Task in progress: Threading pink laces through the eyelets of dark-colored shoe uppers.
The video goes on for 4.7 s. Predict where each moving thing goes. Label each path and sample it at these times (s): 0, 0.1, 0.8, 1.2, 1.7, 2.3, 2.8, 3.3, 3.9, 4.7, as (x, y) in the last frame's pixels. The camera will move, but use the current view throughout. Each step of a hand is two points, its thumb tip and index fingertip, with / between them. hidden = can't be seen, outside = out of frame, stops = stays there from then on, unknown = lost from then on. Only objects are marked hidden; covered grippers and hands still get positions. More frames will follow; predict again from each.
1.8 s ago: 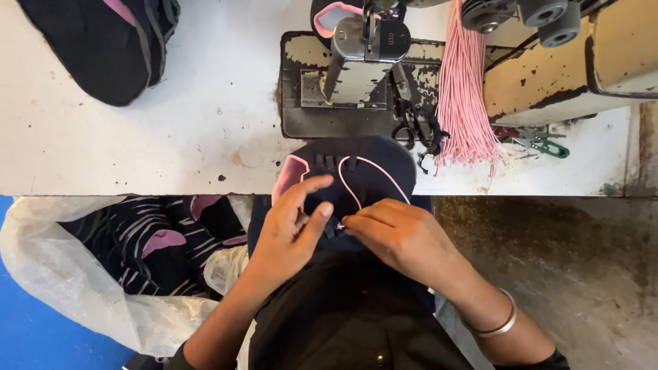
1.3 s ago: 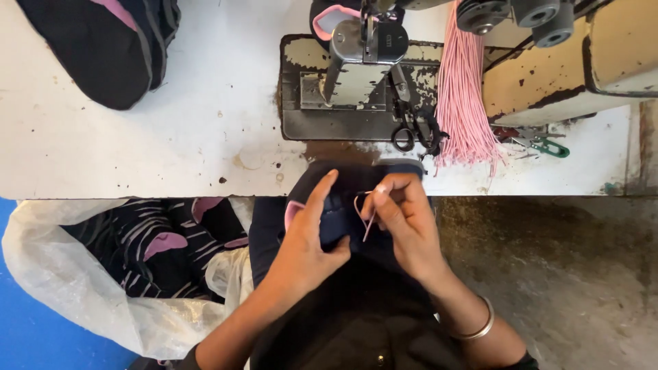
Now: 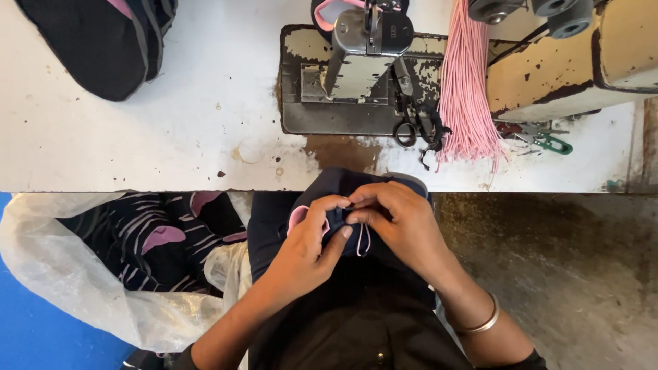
navy shoe upper with pink lining: (347, 211) (348, 209) (355, 207) (358, 196) (356, 195) (355, 189) (355, 199) (364, 219) (385, 233) (390, 157)
pink lace: (363, 236) (360, 234) (370, 196) (358, 188) (356, 189) (350, 185) (361, 198) (369, 229) (377, 240) (389, 138)
left hand: (348, 233)/(346, 205) (345, 232)/(331, 202) (346, 240)/(343, 206) (338, 234)/(335, 197) (343, 250)/(342, 195) (333, 235)/(340, 189) (335, 219)/(324, 186) (347, 232)/(340, 195) (356, 237)/(351, 218) (364, 101)/(356, 77)
right hand: (354, 216)/(358, 199) (351, 217)/(352, 196) (454, 135)/(453, 134) (364, 236)/(361, 224) (361, 243)/(358, 232) (344, 249)/(343, 234) (364, 217)/(364, 193) (359, 227)/(360, 205) (376, 232)/(383, 200) (385, 97)/(416, 81)

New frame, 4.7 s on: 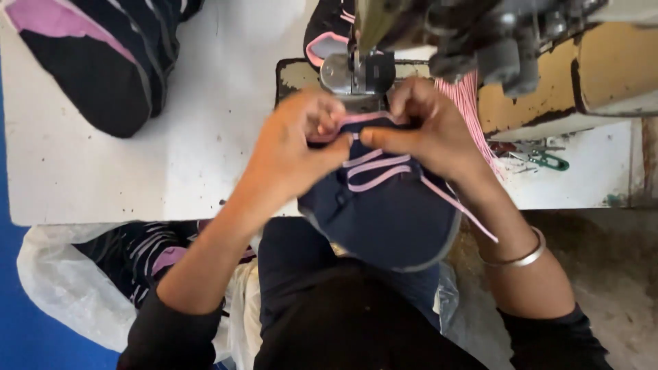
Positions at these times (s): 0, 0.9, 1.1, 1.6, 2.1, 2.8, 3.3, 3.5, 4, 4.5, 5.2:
navy shoe upper with pink lining: (378, 190) (371, 127) (368, 120) (373, 112) (371, 125) (371, 125) (371, 125) (390, 126) (388, 121) (369, 76) (343, 13)
navy shoe upper with pink lining: (329, 33) (329, 33) (329, 33) (329, 33) (329, 33) outside hidden hidden hidden hidden hidden
pink lace: (378, 170) (371, 96) (368, 82) (369, 78) (367, 89) (367, 89) (367, 89) (381, 90) (372, 85) (365, 56) (354, 12)
black scissors: hidden hidden hidden hidden hidden (453, 168) hidden hidden hidden hidden (410, 138)
left hand: (349, 142)/(341, 121) (336, 60)/(342, 46) (337, 51)/(343, 39) (342, 44)/(348, 33) (334, 2)/outside outside outside (352, 63)/outside (349, 92)/(318, 54) (473, 92)/(456, 87) (312, 117)/(308, 98)
right hand: (369, 137)/(398, 121) (602, 104)/(614, 90) (622, 97)/outside (623, 92)/outside (477, 135)/(483, 124) (441, 152)/(418, 147) (421, 144)/(417, 134) (455, 144)/(456, 122) outside outside outside

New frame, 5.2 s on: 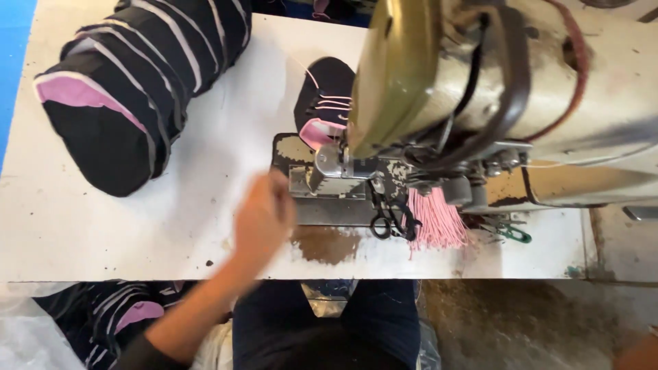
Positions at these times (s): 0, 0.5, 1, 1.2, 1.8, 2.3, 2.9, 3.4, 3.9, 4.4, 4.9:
navy shoe upper with pink lining: hidden hidden hidden hidden hidden hidden (47, 221) (32, 219) (290, 270) (315, 316) (291, 296)
pink lace: hidden hidden hidden hidden (436, 191) (343, 276) (348, 285) (328, 280) (355, 276) (346, 289) (339, 284)
stack of nested dark shoe uppers: (139, 80) (119, 87) (117, 107) (102, 132) stops
left hand: (293, 195)/(290, 179) (234, 52)/outside (222, 84)/(192, 34) (259, 157)/(234, 139) (324, 252)/(316, 237) (338, 218)/(348, 234) (242, 240)/(213, 230) (146, 189)/(98, 164) (259, 295)/(256, 268) (301, 288)/(300, 260) (296, 279)/(291, 271)

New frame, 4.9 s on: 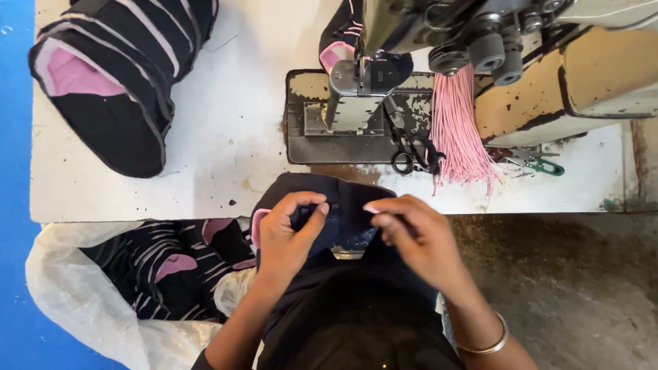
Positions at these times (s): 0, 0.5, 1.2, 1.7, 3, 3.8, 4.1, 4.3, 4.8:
navy shoe upper with pink lining: (324, 216) (330, 219) (335, 223) (338, 201) (344, 207) (344, 218) (344, 221) (343, 221) (338, 200)
pink lace: (371, 210) (346, 209) (344, 217) (379, 200) (356, 194) (360, 234) (356, 237) (353, 245) (389, 211)
left hand: (326, 208)/(321, 200) (327, 212)/(322, 207) (332, 217)/(329, 201) (345, 240)/(349, 204) (330, 225)/(319, 191) (339, 228)/(336, 200) (337, 225)/(338, 211) (338, 230)/(339, 212) (342, 246)/(324, 202)
right hand: (385, 214)/(380, 204) (356, 219)/(357, 206) (353, 226)/(351, 207) (389, 185)/(387, 182) (349, 252)/(346, 237) (360, 222)/(358, 211) (355, 224)/(354, 211) (352, 227)/(351, 214) (368, 198)/(369, 193)

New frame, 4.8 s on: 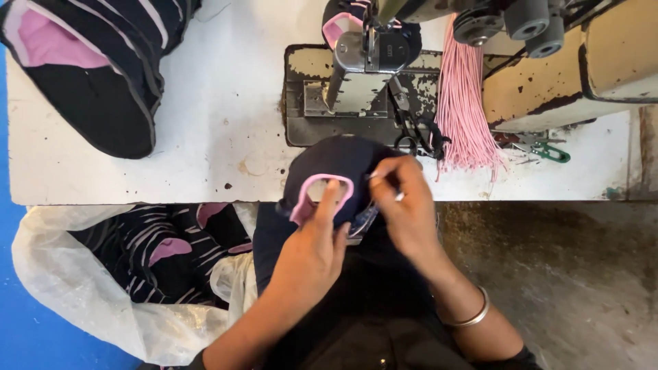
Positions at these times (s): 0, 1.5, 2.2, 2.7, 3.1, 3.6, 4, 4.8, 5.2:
navy shoe upper with pink lining: (344, 183) (362, 200) (364, 206) (361, 223) (369, 230) (375, 250) (389, 278) (380, 122) (378, 116)
pink lace: (396, 195) (364, 190) (361, 211) (357, 236) (362, 244) (375, 252) (385, 263) (383, 83) (379, 75)
left hand: (346, 232)/(328, 185) (347, 247)/(344, 190) (338, 217)/(322, 170) (331, 222)/(331, 195) (339, 235)/(341, 202) (343, 239)/(336, 219) (357, 242)/(362, 225) (356, 34)/(350, 4) (356, 25)/(354, 16)
right hand: (374, 182)/(375, 177) (361, 243)/(362, 233) (364, 211)/(369, 199) (360, 227)/(352, 214) (350, 228)/(347, 192) (362, 232)/(374, 202) (384, 238)/(392, 212) (388, 37)/(385, 23) (412, 33)/(428, 22)

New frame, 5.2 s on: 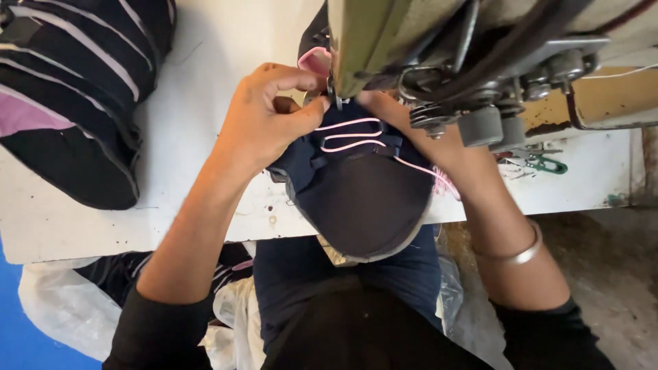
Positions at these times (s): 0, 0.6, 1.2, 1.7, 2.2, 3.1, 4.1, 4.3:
navy shoe upper with pink lining: (316, 49) (316, 49) (316, 49) (298, 38) outside hidden hidden hidden
navy shoe upper with pink lining: (358, 175) (354, 169) (360, 156) (351, 154) (351, 154) (378, 153) (325, 59) (314, 40)
pink lace: (355, 109) (355, 109) (355, 109) (339, 43) outside hidden hidden hidden
pink lace: (355, 136) (349, 127) (352, 113) (349, 109) (349, 109) (370, 113) hidden hidden
black scissors: hidden hidden hidden (419, 159) (451, 159) hidden (427, 158) (427, 158)
left hand: (323, 105)/(321, 92) (319, 102)/(323, 93) (320, 92)/(322, 84) (314, 50)/(287, 17) (328, 14)/(296, 4) (357, 139)/(308, 73) (417, 96)/(399, 76) (427, 105)/(407, 103)
right hand: (381, 109)/(397, 92) (585, 129)/(636, 134) (613, 128)/outside (409, 166)/(417, 160) (455, 158)/(425, 185) outside outside outside

